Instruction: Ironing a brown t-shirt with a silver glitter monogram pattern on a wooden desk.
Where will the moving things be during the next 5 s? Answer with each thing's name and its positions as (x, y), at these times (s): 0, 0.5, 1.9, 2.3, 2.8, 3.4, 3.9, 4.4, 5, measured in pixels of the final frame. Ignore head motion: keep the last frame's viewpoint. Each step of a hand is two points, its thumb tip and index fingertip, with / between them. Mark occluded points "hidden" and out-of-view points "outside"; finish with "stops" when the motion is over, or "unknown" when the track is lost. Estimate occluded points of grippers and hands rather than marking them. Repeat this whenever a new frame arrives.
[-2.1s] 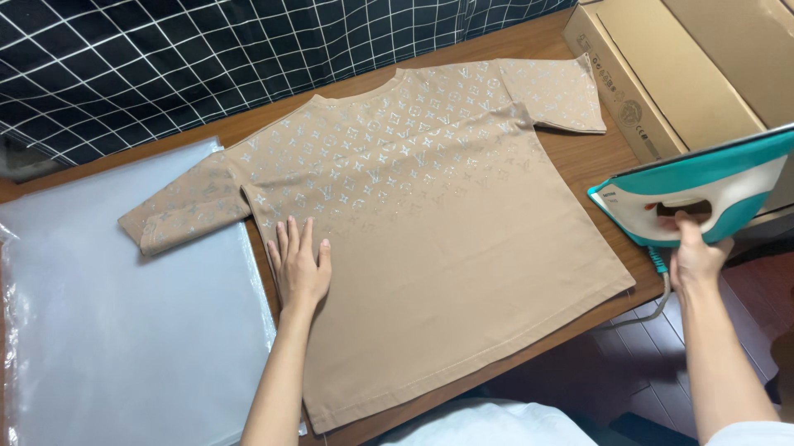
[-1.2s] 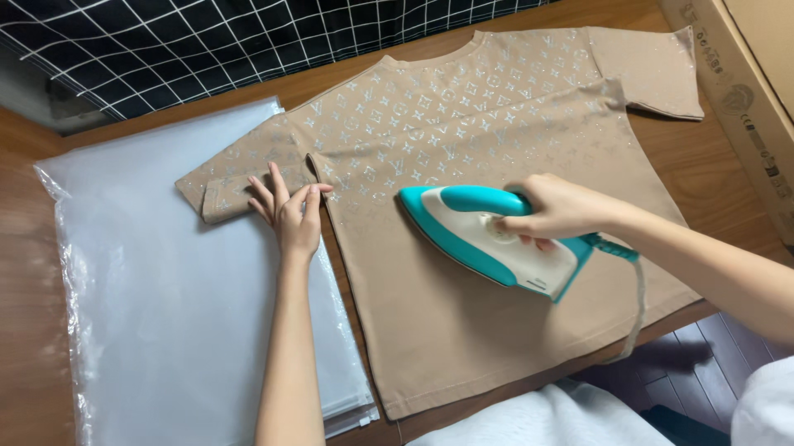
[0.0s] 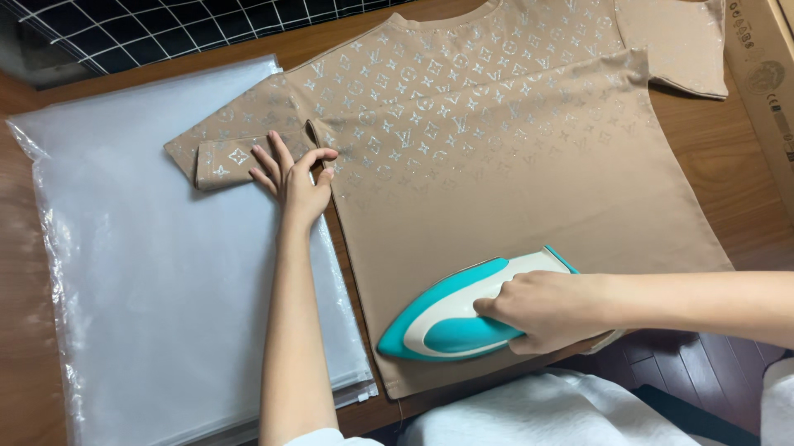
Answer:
teal and white iron: (474, 310) (466, 200) (521, 178) (545, 193) (584, 273) (577, 145) (627, 257) (626, 148) (650, 182)
left hand: (330, 171)/(331, 153) (323, 165)/(332, 153) (420, 153)/(424, 129) (458, 162)/(461, 137) (469, 157)/(467, 136) (516, 125)/(534, 118) (520, 164)/(525, 131) (526, 156)/(528, 129) (527, 159)/(533, 132)
right hand: (515, 334)/(492, 311) (497, 199)/(481, 176) (549, 178)/(538, 156) (569, 195)/(560, 173) (616, 289)/(586, 263) (604, 141)/(573, 118) (657, 272)/(642, 258) (664, 144)/(646, 128) (694, 182)/(676, 170)

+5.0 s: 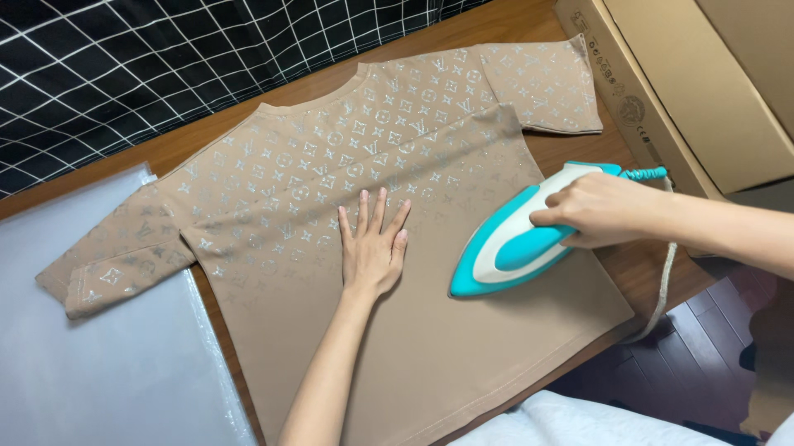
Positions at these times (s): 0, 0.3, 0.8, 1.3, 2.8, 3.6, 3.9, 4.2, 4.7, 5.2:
teal and white iron: (527, 235) (564, 288) (511, 314) (418, 318) (282, 326) (330, 417) (361, 411) (431, 365) (580, 286) (489, 349)
left hand: (404, 231)/(409, 202) (402, 230)/(407, 201) (318, 280)/(306, 252) (294, 294)/(270, 266) (165, 282)/(196, 263) (204, 287)/(208, 268) (237, 310)/(218, 279) (283, 312)/(259, 283) (284, 311)/(258, 283) (266, 300)/(249, 272)
right hand: (566, 232)/(548, 222) (596, 290)/(590, 282) (507, 318)/(534, 303) (402, 313)/(409, 309) (270, 332)/(289, 327) outside/(368, 435) (360, 432)/(379, 427) (422, 362)/(431, 368) (575, 258)/(584, 274) (476, 344)/(484, 348)

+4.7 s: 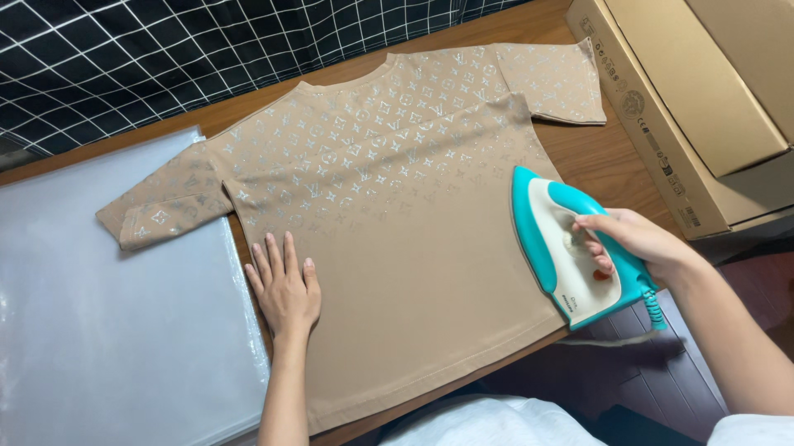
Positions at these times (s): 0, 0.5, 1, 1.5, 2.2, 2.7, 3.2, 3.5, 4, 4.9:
teal and white iron: (577, 248) (488, 292) (431, 248) (544, 220) (321, 261) (322, 311) (370, 328) (464, 296) (575, 244) (676, 136)
left hand: (307, 263)/(287, 235) (293, 249)/(280, 226) (309, 244)/(282, 223) (306, 240)/(280, 220) (211, 227)/(236, 217) (232, 233)/(239, 220) (279, 245)/(259, 220) (298, 248)/(275, 226) stops
right hand: (573, 221)/(582, 237) (479, 286)/(486, 291) (423, 232)/(430, 241) (550, 185)/(550, 196) (320, 264)/(332, 265) (347, 339)/(360, 333) (388, 353)/(403, 349) (470, 297)/(478, 301) (574, 208)/(582, 223) (691, 153)/(699, 171)

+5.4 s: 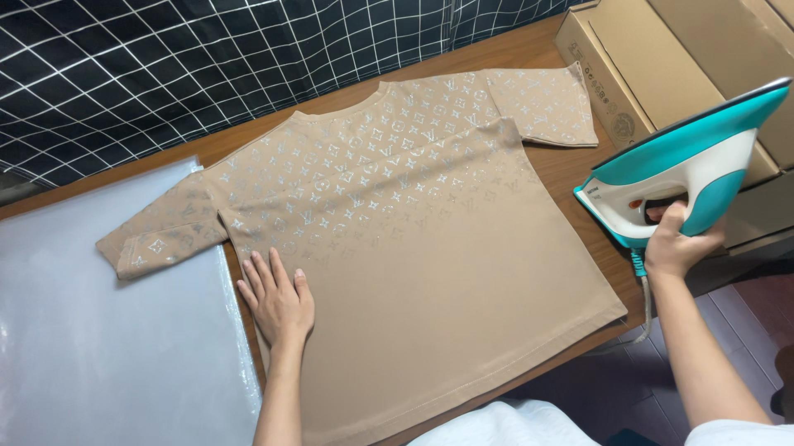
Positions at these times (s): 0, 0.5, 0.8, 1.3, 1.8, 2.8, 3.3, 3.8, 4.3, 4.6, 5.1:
teal and white iron: (680, 171) (647, 184) stops
brown t-shirt with silver monogram pattern: (399, 250) (399, 250) (399, 250) (399, 254) (406, 266) (402, 243) (400, 244) (402, 243) (399, 235) stops
left hand: (297, 274)/(270, 252) (297, 275)/(268, 253) (297, 267)/(269, 246) (303, 266)/(277, 240) (319, 312)/(295, 285) (367, 222)/(358, 195) (279, 234)/(260, 214) (362, 203)/(348, 177) (269, 205)/(260, 182) (350, 188)/(343, 165) (312, 150)/(296, 125)
right hand: (678, 206)/(670, 208) (677, 238)/(742, 235) (551, 240)/(570, 219) (472, 213)/(477, 180) (488, 257)/(493, 223) (372, 221)/(363, 191) (476, 172)/(474, 147) (374, 203)/(359, 179) (460, 132)/(457, 109) (375, 178)/(362, 155) (384, 114)/(372, 93)

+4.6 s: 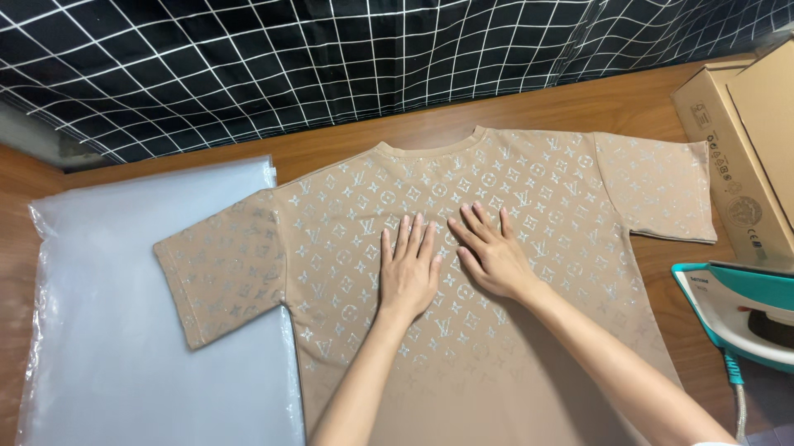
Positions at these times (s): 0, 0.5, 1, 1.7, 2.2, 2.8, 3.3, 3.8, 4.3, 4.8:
brown t-shirt with silver monogram pattern: (459, 295) (459, 295) (456, 277) (483, 307) (479, 372) outside outside outside outside outside
left hand: (436, 255)/(431, 225) (399, 202)/(385, 170) (349, 178)/(337, 147) (369, 191)/(381, 178) (571, 392)/(549, 361) outside unknown
right hand: (462, 246)/(452, 217) (483, 176)/(473, 150) (526, 137)/(525, 122) (576, 176)/(575, 182) (532, 343)/(533, 311) outside outside outside outside outside

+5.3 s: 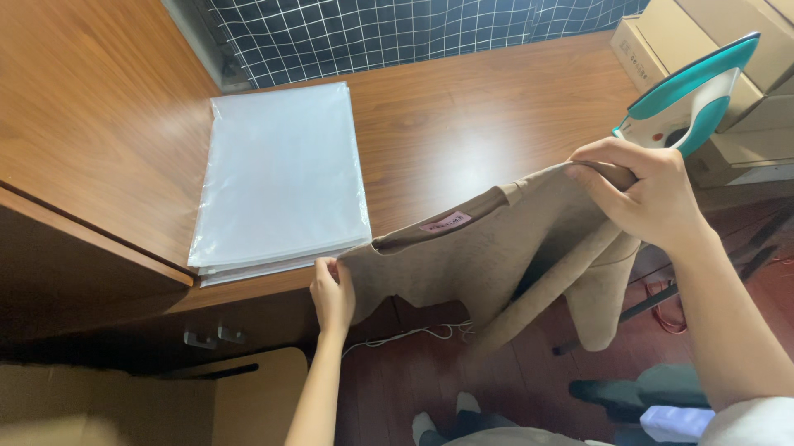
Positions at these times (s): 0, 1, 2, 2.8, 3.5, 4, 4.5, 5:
brown t-shirt with silver monogram pattern: (509, 254) (484, 206) (462, 195) (463, 180) (457, 157) (466, 161) (464, 149) (465, 146)
left hand: (338, 261)/(340, 268) (355, 144)/(349, 149) (373, 144)/(370, 137) (410, 135)/(396, 120) (403, 105)/(392, 97) (327, 143)/(309, 151) (317, 133)/(309, 134) (331, 136)/(316, 125)
right hand: (574, 167)/(573, 168) (602, 97)/(606, 99) (515, 117)/(520, 110) (493, 116)/(497, 97) (485, 87)/(487, 73) (577, 117)/(583, 111) (592, 76)/(596, 70) (558, 77)/(564, 70)

